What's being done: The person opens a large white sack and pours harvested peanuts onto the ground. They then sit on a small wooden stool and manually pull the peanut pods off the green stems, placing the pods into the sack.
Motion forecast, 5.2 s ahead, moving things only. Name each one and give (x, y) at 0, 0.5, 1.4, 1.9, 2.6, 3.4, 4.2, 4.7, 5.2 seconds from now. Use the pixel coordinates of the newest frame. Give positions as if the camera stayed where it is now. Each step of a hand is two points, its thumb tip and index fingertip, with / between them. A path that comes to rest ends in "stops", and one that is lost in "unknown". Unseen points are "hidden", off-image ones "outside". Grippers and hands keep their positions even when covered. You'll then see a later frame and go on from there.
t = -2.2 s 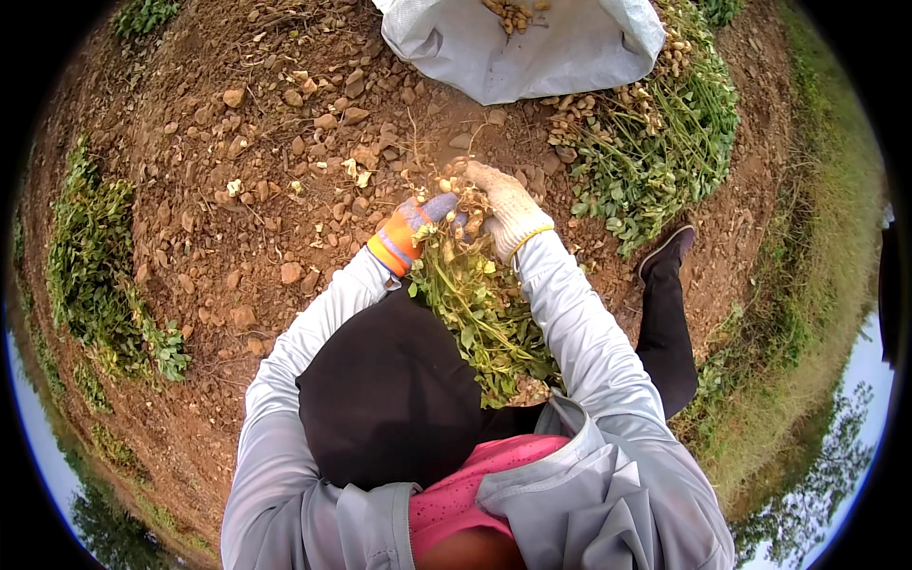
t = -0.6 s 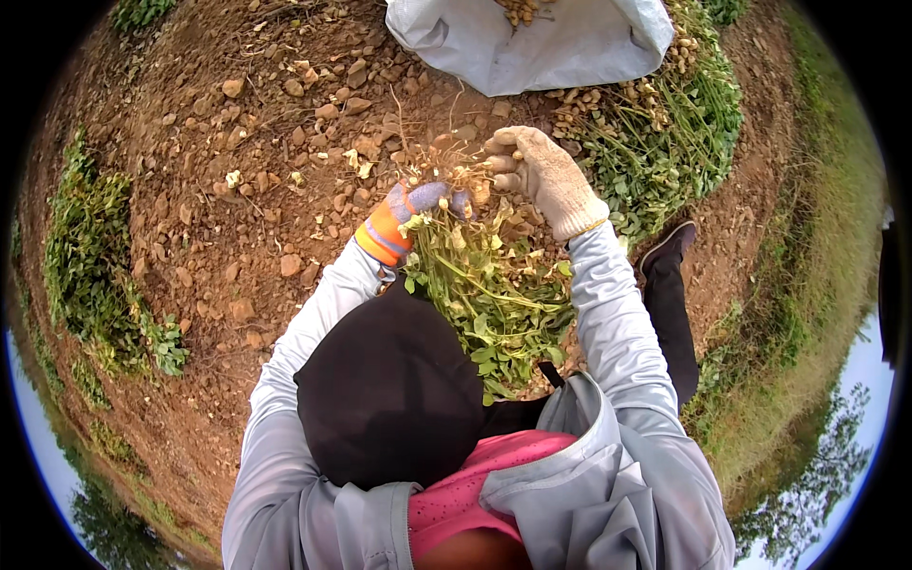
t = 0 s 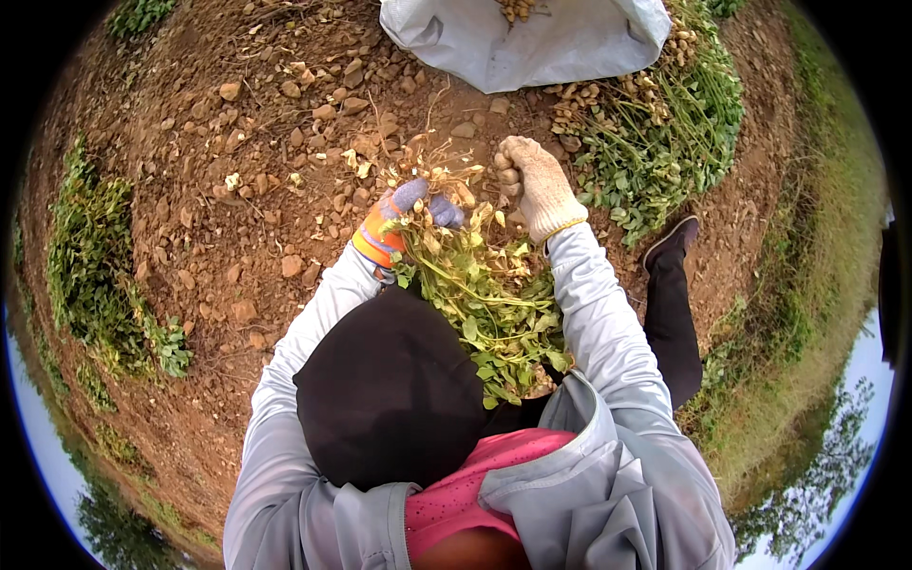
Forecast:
leafy peanut plant: (479, 288) (480, 288) (480, 283) (481, 269) (474, 269) (484, 298) (485, 284) (479, 277) (481, 265)
left hand: (417, 181)/(448, 190) (423, 180)/(438, 196) (439, 188)/(458, 185) (458, 182)/(469, 171) (454, 192)/(463, 176) (417, 211)/(461, 196) (403, 165)/(440, 177) (394, 160)/(427, 175) (391, 160)/(409, 166)
right hand: (513, 145)/(506, 152) (461, 178)/(461, 170) (483, 129)/(482, 136) (471, 177)/(467, 164) (480, 168)/(482, 164) (442, 181)/(441, 185) (507, 117)/(498, 122) (473, 179)/(488, 190) (511, 95)/(499, 120)

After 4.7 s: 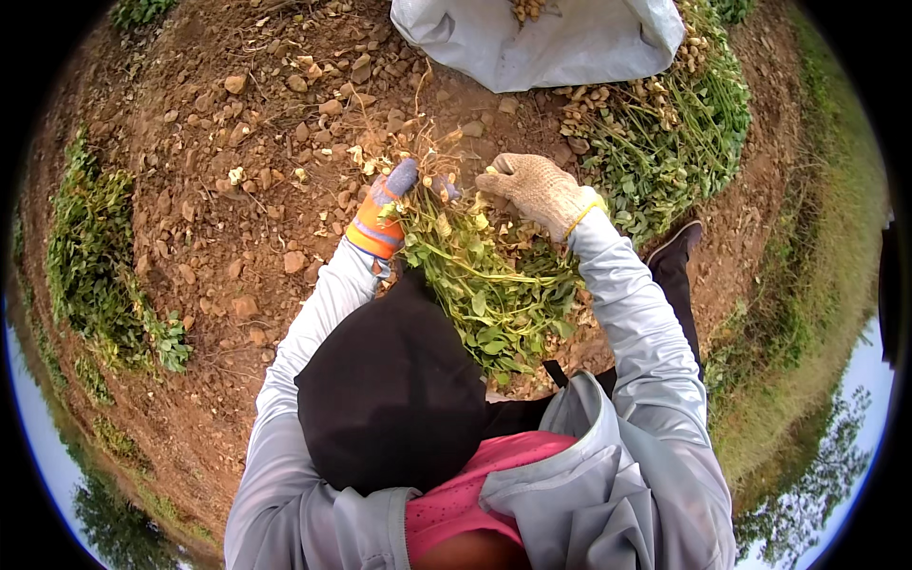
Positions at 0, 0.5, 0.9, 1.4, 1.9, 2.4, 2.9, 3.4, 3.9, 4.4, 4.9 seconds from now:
leafy peanut plant: (484, 278) (484, 266) (477, 240) (131, 305) stops
left hand: (403, 157)/(435, 174) (398, 157)/(416, 163) (364, 178)/(361, 202) (195, 287)/(203, 279) (271, 207)/(277, 190) (299, 182)/(296, 171) (338, 180)/(339, 173) (497, 97)/(467, 57) (360, 235)/(374, 242) (248, 200)/(270, 184) (567, 214)/(542, 192)
right hand: (482, 179)/(496, 190) (522, 95)/(509, 120) (580, 62)/(555, 67) (617, 174)/(609, 176) (584, 200)/(575, 202) (562, 213)/(555, 214) (535, 214)/(529, 217) (518, 242)/(516, 247) (518, 290)/(521, 294) (527, 307)/(529, 300) (522, 284)/(520, 281)

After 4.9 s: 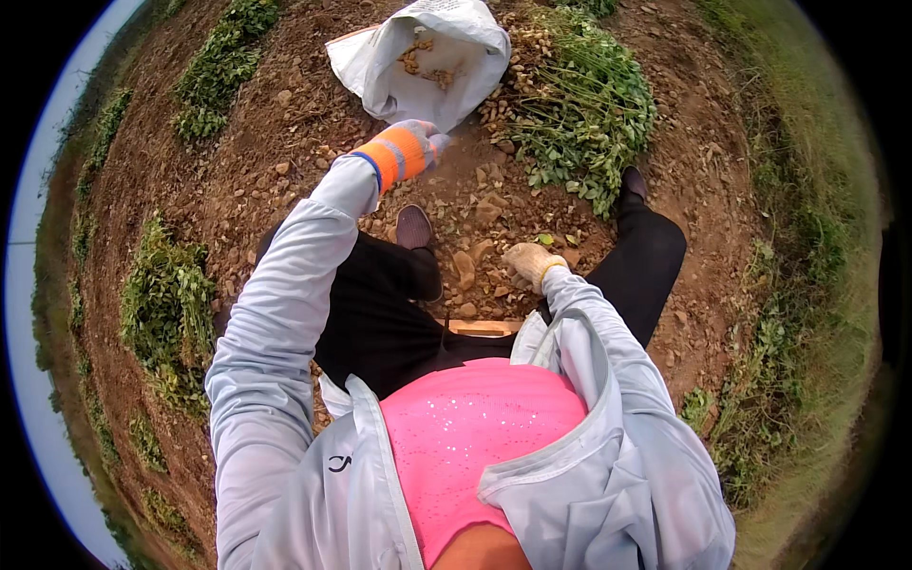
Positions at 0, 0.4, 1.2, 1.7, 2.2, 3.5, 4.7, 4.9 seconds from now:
dark purple slip-on shoe: (415, 235) (415, 235) (519, 183) (544, 124) (536, 149) (537, 184) (480, 192) (336, 164)
left hand: (447, 142)/(439, 146) (462, 190)/(436, 168) (477, 237)/(435, 239) (459, 253)/(424, 250) (462, 256)/(429, 251) (470, 248)/(436, 248) (469, 238)/(437, 237) (472, 233)/(439, 234)
right hand: (504, 263)/(507, 267) (511, 244)/(510, 248) (531, 205)/(531, 212) (570, 168)/(592, 119) (551, 200)/(571, 161) (540, 211)/(538, 211) (511, 260)/(516, 255) (514, 282)/(514, 281)

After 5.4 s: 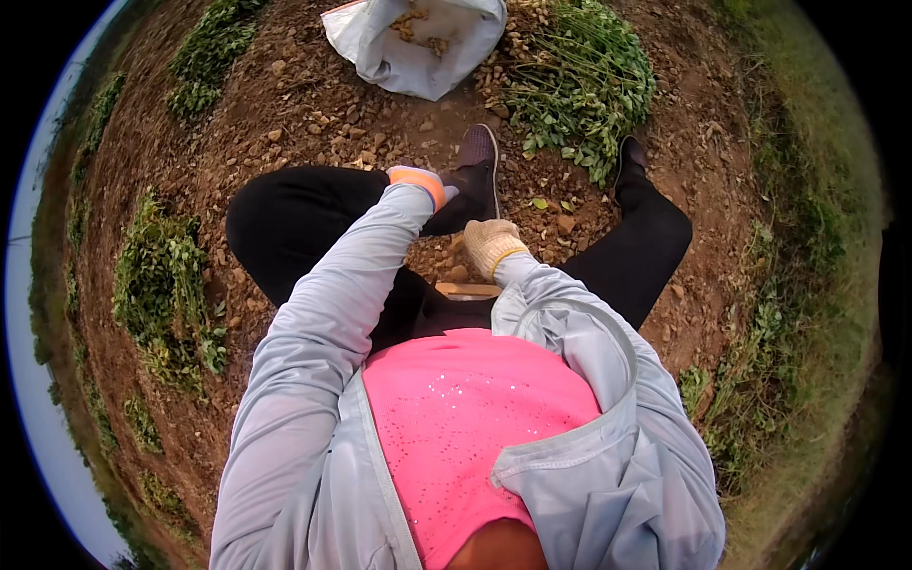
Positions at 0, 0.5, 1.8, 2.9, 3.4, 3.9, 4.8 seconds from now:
dark purple slip-on shoe: (631, 157) (631, 157) (631, 157) (631, 157) (468, 129) (435, 89) (475, 63)
left hand: (458, 188)/(430, 186) (428, 202)/(413, 207) (453, 196)/(460, 203) (460, 159)/(461, 167) (455, 158)/(465, 158) (423, 125)/(410, 116) (449, 102)/(420, 78)
right hand: (475, 265)/(471, 248) (489, 260)/(487, 260) (477, 297)/(485, 293) (511, 119)/(547, 118) (460, 145)/(507, 153) (489, 185)/(536, 190) (522, 184)/(559, 189)

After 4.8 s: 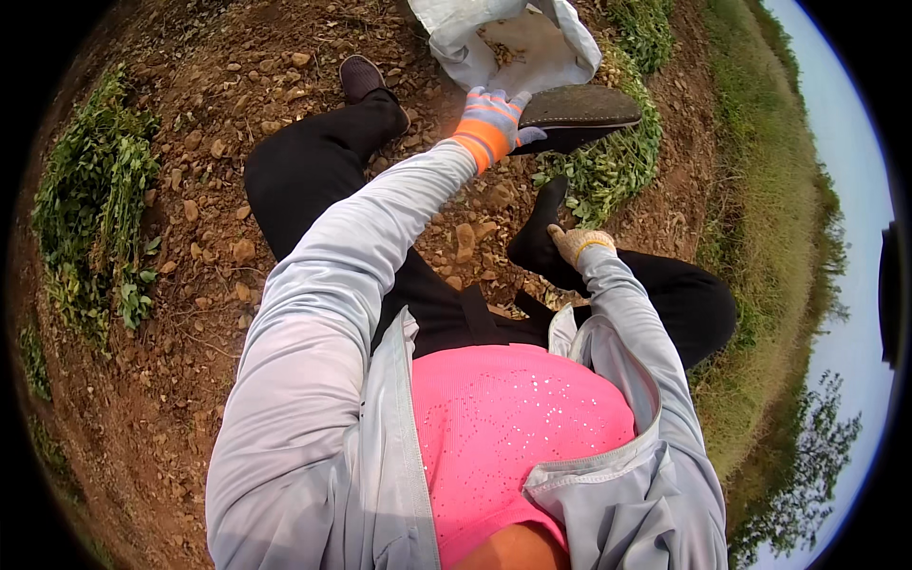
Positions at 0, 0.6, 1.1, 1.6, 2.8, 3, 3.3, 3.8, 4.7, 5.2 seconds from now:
dark purple slip-on shoe: (573, 115) (496, 99) (463, 129) (501, 242) (472, 135) (490, 165) (508, 181) (540, 246) stops
left hand: (538, 138)/(518, 99) (462, 109)/(464, 99) (441, 133)/(436, 131) (486, 229)/(482, 222) (466, 162)/(463, 158) (468, 183)/(468, 174) (497, 208)/(500, 199) (461, 145)/(493, 171) (462, 153)/(471, 178) (471, 168)/(474, 189)
right hand: (551, 233)/(571, 246) (562, 244)/(568, 239) (553, 235)/(552, 227) (570, 220)/(567, 208) (549, 233)/(557, 232) (562, 234)/(534, 208) (558, 223)/(543, 206) (554, 251)/(579, 256) (516, 307)/(513, 292) (514, 324)/(512, 320)

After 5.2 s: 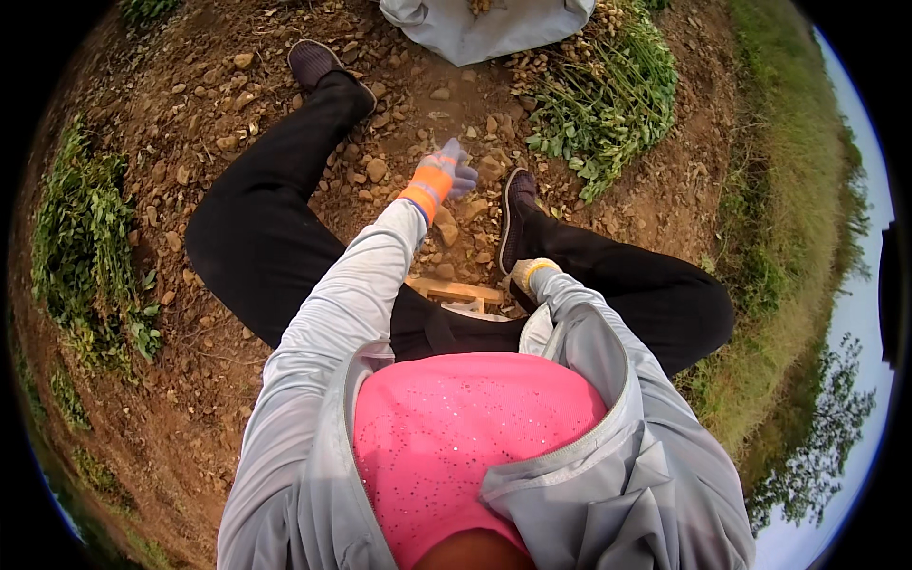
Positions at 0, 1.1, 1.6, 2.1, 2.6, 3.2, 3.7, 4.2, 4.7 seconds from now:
large white sack: (484, 26) (484, 26) (484, 26) outside outside outside stops
left hand: (452, 137)/(461, 157) (435, 133)/(435, 143) outside (418, 9)/outside outside outside (416, 37)/(414, 49) (434, 48)/(431, 61) (443, 45)/(441, 59)
right hand: (519, 296)/(518, 289) (518, 221)/(509, 206) (694, 112)/(684, 104) (571, 15)/(598, 1) outside outside (606, 76)/(620, 57) (610, 59)/(617, 49) (613, 27)/(620, 23)

